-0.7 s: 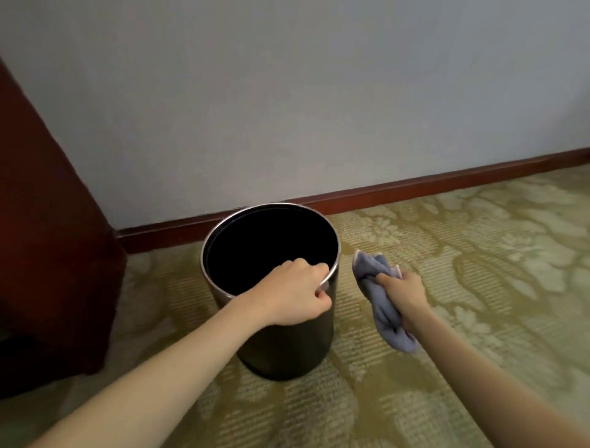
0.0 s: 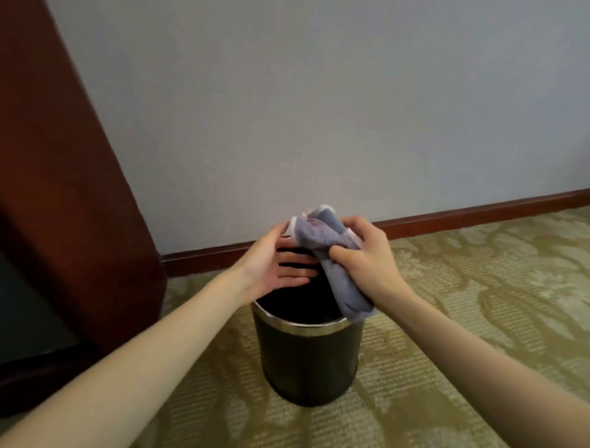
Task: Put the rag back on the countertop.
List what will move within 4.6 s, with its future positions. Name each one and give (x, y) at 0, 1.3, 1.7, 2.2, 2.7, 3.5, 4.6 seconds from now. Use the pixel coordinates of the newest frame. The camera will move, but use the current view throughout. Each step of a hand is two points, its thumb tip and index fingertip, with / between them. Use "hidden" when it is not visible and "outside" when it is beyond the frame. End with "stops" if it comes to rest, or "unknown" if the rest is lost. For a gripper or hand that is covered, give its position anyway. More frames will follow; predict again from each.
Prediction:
purple-blue cloth rag: (334, 257) (259, 240) (266, 198) outside hidden hidden outside
left hand: (292, 224)/(311, 243) (213, 195)/(249, 218) (223, 196)/(228, 188) outside unknown
right hand: (329, 249)/(331, 233) (277, 226)/(272, 228) (284, 174)/(284, 187) outside unknown

